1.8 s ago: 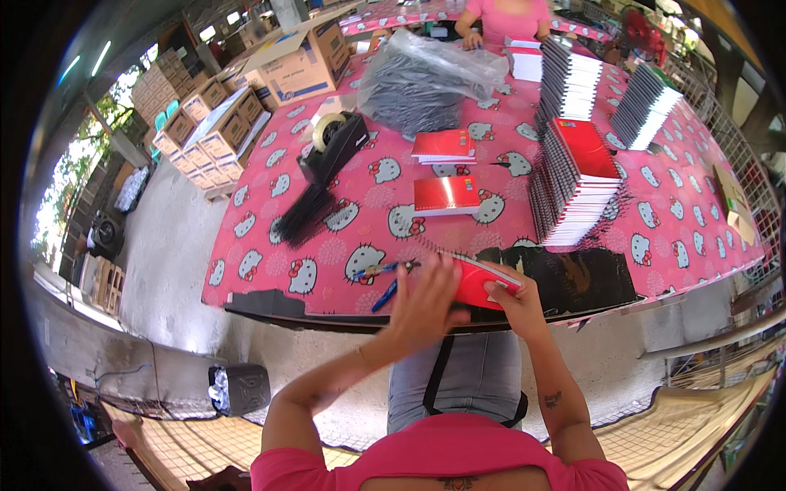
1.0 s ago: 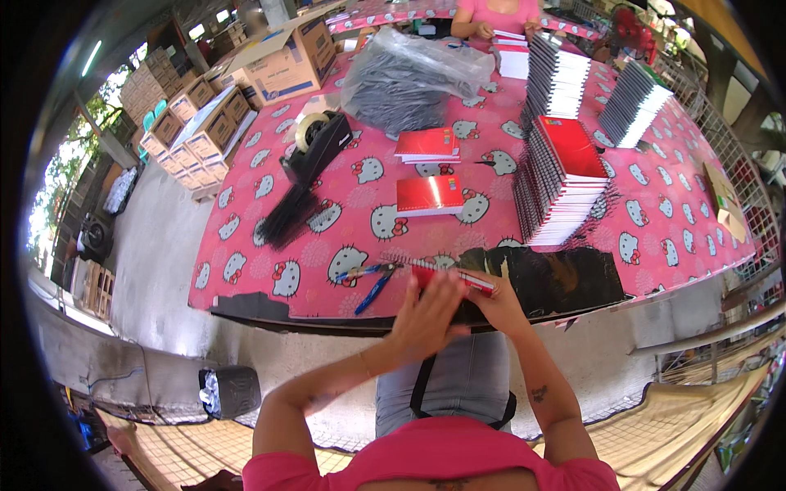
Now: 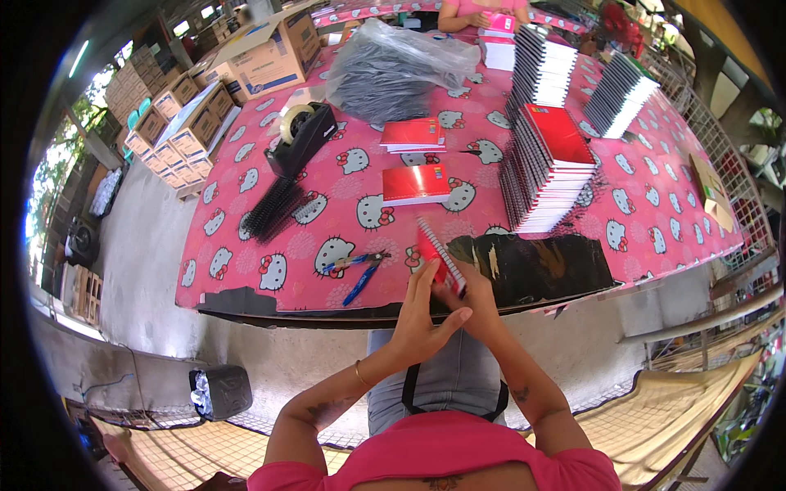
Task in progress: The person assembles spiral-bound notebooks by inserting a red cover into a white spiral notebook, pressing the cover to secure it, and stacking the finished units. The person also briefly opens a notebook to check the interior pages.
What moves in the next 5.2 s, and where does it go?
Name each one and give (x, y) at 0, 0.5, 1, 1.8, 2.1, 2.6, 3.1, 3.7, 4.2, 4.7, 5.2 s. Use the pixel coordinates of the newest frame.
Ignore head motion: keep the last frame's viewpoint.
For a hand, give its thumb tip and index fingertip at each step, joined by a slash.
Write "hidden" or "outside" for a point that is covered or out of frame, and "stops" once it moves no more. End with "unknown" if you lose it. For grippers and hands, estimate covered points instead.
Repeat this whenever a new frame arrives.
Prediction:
red spiral notebook: (441, 259) (425, 263) (431, 264) (443, 258) (548, 98) (562, 133) stops
red spiral notebook: (415, 183) (415, 183) (415, 183) (415, 183) (415, 183) (415, 183) (462, 256) (443, 255) (444, 257) (442, 275) (448, 267)
blue-handled pliers: (361, 270) (361, 270) (384, 275) (342, 259) stops
black spiral coil: hidden hidden hidden hidden hidden hidden hidden (299, 206) (361, 243) (367, 259) (409, 237)
left hand: (459, 307)/(438, 263) (413, 266)/(415, 250) (372, 277)/(380, 267) (419, 261)/(431, 235) (531, 119)/(518, 94) (484, 146)/(475, 129) (429, 245)/(442, 226) (319, 217)/(321, 207) (391, 251)/(392, 239) (406, 271)/(406, 255) (440, 296)/(418, 249)
right hand: (435, 292)/(439, 260) (434, 265)/(426, 248) (430, 256)/(431, 243) (465, 251)/(462, 233) (599, 161)/(598, 144) (638, 189)/(630, 173) (473, 257)/(482, 239) (457, 263)/(450, 249) (459, 264)/(451, 249) (457, 279)/(450, 267) (461, 271)/(455, 255)

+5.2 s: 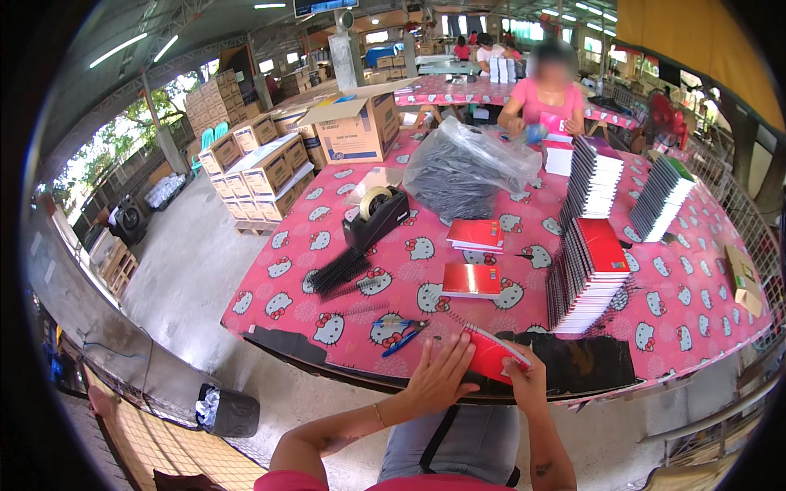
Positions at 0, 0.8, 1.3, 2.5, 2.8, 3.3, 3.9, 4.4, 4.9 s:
red spiral notebook: (493, 355) (487, 365) (485, 370) (495, 371) (499, 366) (501, 366) hidden hidden hidden
black spiral coil: (464, 324) (467, 346) (466, 351) (472, 344) (467, 335) hidden hidden hidden hidden
left hand: (480, 379)/(469, 336) (469, 355)/(474, 340) (472, 364)/(475, 353) (481, 367)/(489, 339) (493, 390)/(495, 350) (504, 377)/(501, 329) (495, 365)/(489, 339) (497, 355)/(491, 345) (499, 351)/(497, 338)
right hand: (502, 360)/(500, 346) (500, 369)/(497, 357) (499, 376)/(495, 363) (502, 373)/(499, 356) (503, 371)/(502, 353) (496, 365)/(501, 342) (489, 360)/(490, 349) (505, 354)/(498, 348) (499, 358)/(499, 345)

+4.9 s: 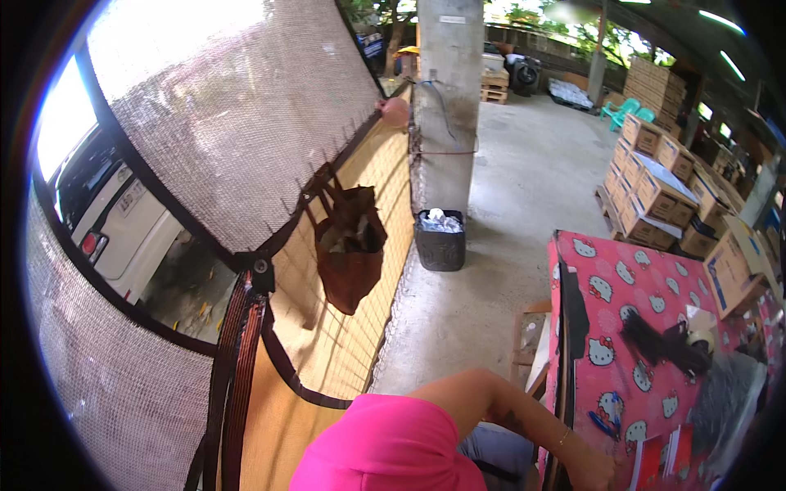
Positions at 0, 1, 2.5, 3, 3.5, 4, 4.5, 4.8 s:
red spiral notebook: hidden (587, 478) (591, 488) (596, 488) outside hidden hidden hidden
red spiral notebook: (648, 462) (648, 462) (648, 462) (648, 462) (648, 462) (648, 462) (648, 464) (634, 481)
blue-handled pliers: (608, 417) (608, 417) (618, 423) (600, 469) (622, 450) (618, 453) (636, 425) (636, 425)
left hand: outside outside (602, 439)/(623, 434) (598, 450)/(586, 467) (602, 439)/(609, 438) (586, 453)/(607, 444) (632, 459)/(648, 453) (621, 474)/(635, 479)
right hand: outside outside/(582, 488) (597, 490)/(608, 486) (601, 487)/(611, 485) outside unknown

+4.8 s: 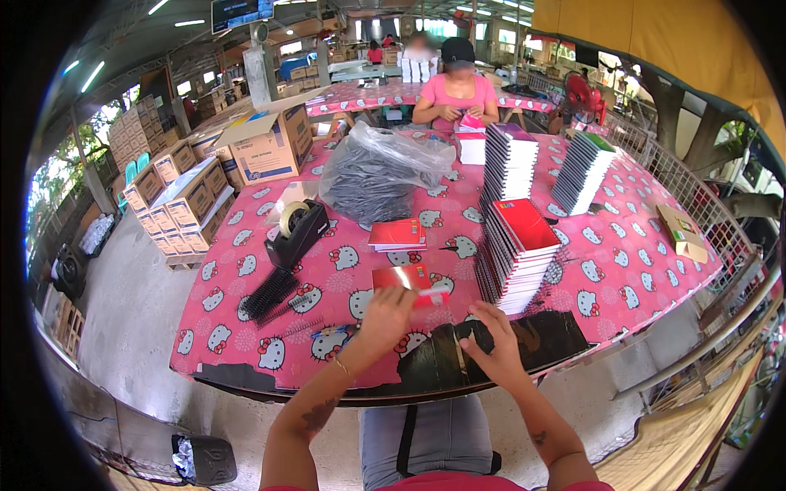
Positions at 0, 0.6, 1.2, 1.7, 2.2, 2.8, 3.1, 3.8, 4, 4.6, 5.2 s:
red spiral notebook: (419, 296) (431, 342) (428, 342) (422, 354) (434, 350) (436, 352) (436, 360) (427, 368) (431, 365) (432, 362) (425, 364)
black spiral coil: (297, 328) (294, 327) (355, 331) (351, 340) (399, 329) (409, 338) (394, 345) (394, 353) (395, 351) (397, 347) (391, 351)
left hand: (408, 314)/(417, 295) (316, 317)/(312, 304) (386, 337)/(385, 328) (392, 344)/(390, 333) (427, 376)/(402, 340) (434, 377)/(408, 337) (426, 372)/(412, 338) (417, 361)/(418, 349) (427, 371)/(418, 336) (418, 356)/(415, 339) (413, 359)/(411, 349)
right hand: (465, 337)/(475, 311) (441, 349)/(440, 337) (436, 348)/(432, 335) (437, 356)/(430, 344) (439, 354)/(434, 342) (439, 352)/(434, 339) (440, 359)/(435, 345) (436, 369)/(429, 356) (436, 367)/(429, 353) (436, 365)/(429, 353) (432, 364)/(423, 353)

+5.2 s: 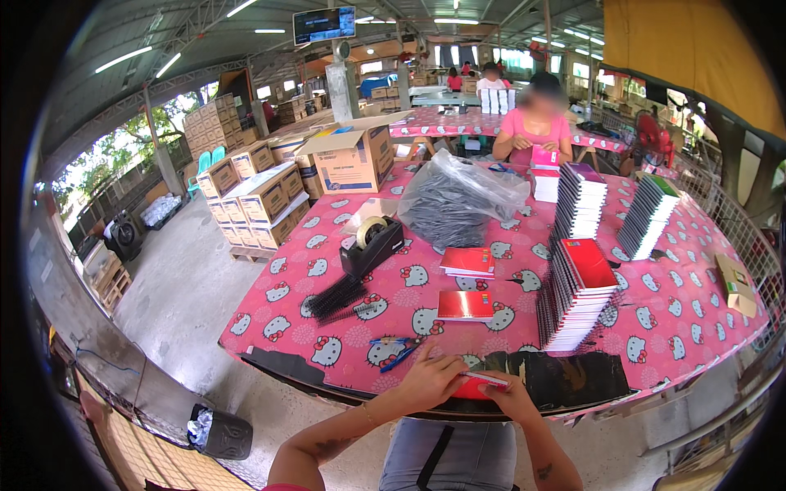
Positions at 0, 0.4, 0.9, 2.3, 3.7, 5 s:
left hand: (465, 379)/(465, 369) (465, 372)/(464, 361) (459, 365)/(462, 359) (451, 366)/(450, 370) (470, 341)/(466, 344) (466, 360)/(476, 351)
right hand: (481, 387)/(475, 375) (482, 383)/(477, 370) (479, 378)/(474, 369) (507, 373)/(497, 373) (487, 413)/(488, 384) (483, 394)/(487, 383)

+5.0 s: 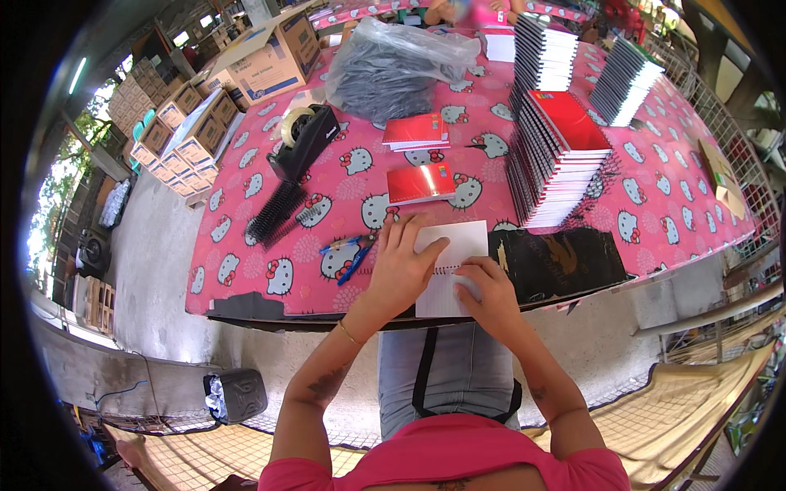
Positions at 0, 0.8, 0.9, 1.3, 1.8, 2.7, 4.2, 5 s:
red spiral notebook: (451, 269) (450, 269) (450, 270) (450, 270) (451, 271) (449, 270) (473, 296) (461, 285)
black spiral coil: (415, 269) (404, 270) (404, 271) (404, 271) (407, 271) (410, 274) (421, 285) (415, 267)
left hand: (430, 253)/(440, 241) (442, 314)/(445, 302) (441, 313)/(446, 302) (439, 309)/(446, 300) (423, 259)/(422, 255) (428, 236)/(425, 233) (453, 300)/(452, 279) (441, 287)/(437, 261)
right hand: (460, 290)/(463, 276) (493, 274)/(488, 260) (494, 279)/(489, 266) (494, 284)/(488, 272) (459, 313)/(459, 299) (453, 287)/(456, 275) (483, 305)/(501, 248) (457, 290)/(454, 275)

